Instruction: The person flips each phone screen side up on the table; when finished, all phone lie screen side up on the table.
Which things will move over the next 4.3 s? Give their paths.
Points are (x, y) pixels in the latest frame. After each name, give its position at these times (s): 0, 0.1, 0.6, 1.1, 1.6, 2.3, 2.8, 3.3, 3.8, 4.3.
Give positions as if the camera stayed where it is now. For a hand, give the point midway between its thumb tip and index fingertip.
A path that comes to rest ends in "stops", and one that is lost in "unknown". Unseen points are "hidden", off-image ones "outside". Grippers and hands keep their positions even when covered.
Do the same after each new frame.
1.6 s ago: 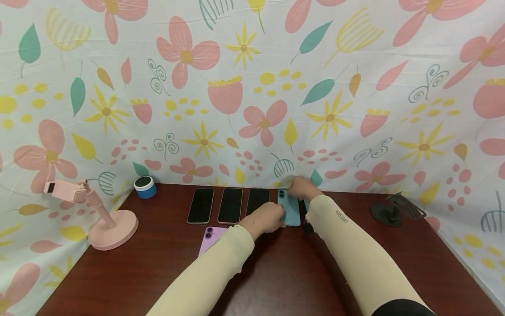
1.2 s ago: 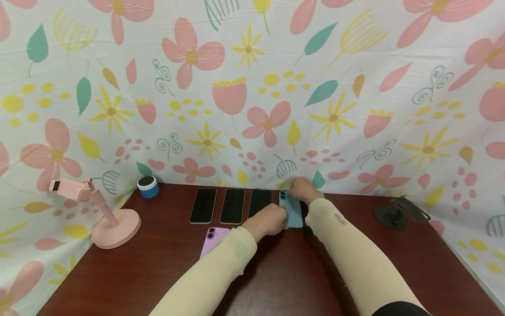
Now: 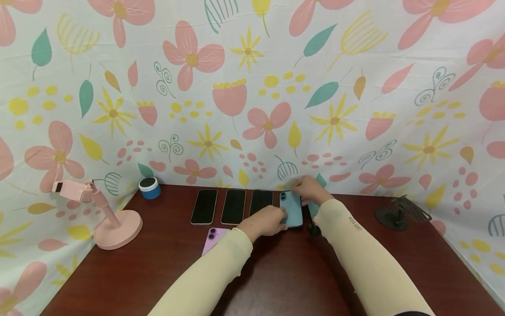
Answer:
left hand: (296, 222) (296, 221) (300, 215) (301, 207) (298, 204) (294, 203) (290, 205) (290, 212) (291, 218) (292, 222)
right hand: (302, 192) (302, 190) (302, 185) (300, 184) (297, 183) (297, 184) (298, 192) (298, 195) (298, 196) (300, 199)

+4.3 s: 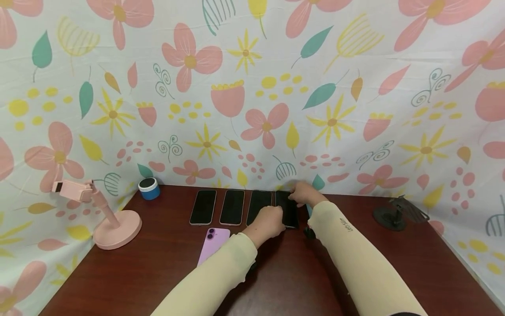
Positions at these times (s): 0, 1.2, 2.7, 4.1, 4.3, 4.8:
left hand: (290, 222) (304, 214) (322, 233) (321, 232) (320, 232) (324, 226)
right hand: (299, 200) (313, 189) (324, 197) (327, 194) stops

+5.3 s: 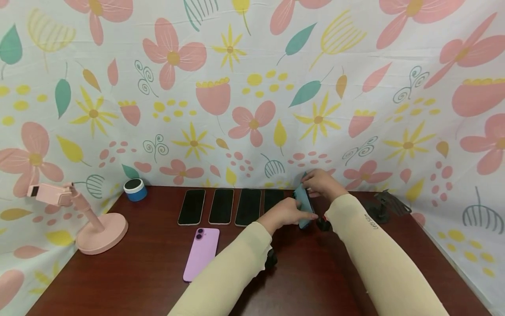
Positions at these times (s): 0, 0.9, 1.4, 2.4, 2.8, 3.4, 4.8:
left hand: (318, 213) (313, 204) (311, 205) (303, 207) (301, 211) (300, 227) (206, 237)
right hand: (310, 184) (307, 182) (307, 182) (309, 187) (311, 191) (311, 193) (252, 195)

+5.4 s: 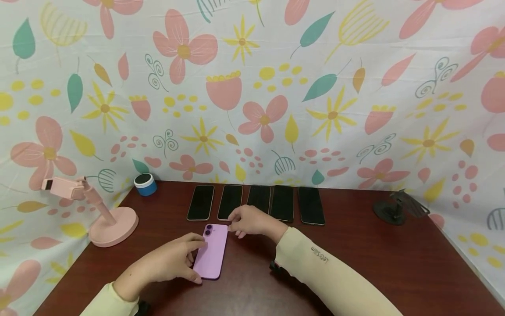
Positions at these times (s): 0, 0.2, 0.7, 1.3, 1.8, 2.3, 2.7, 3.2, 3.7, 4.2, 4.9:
left hand: (214, 264) (213, 266) (213, 269) (213, 270) (213, 267) (214, 265) (215, 259) (216, 257) (215, 258) (212, 257) (207, 248)
right hand: (236, 225) (233, 227) (230, 231) (229, 226) (228, 224) (229, 221) (227, 218) (225, 218) (224, 218) stops

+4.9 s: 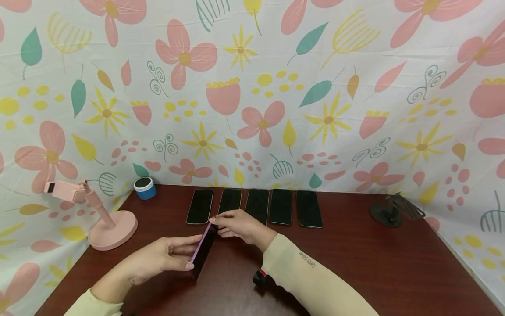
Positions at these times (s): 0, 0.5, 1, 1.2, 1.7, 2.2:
left hand: (206, 250) (199, 250) (196, 254) (196, 256) (196, 260) (198, 263)
right hand: (220, 220) (218, 220) (218, 230) (219, 233) stops

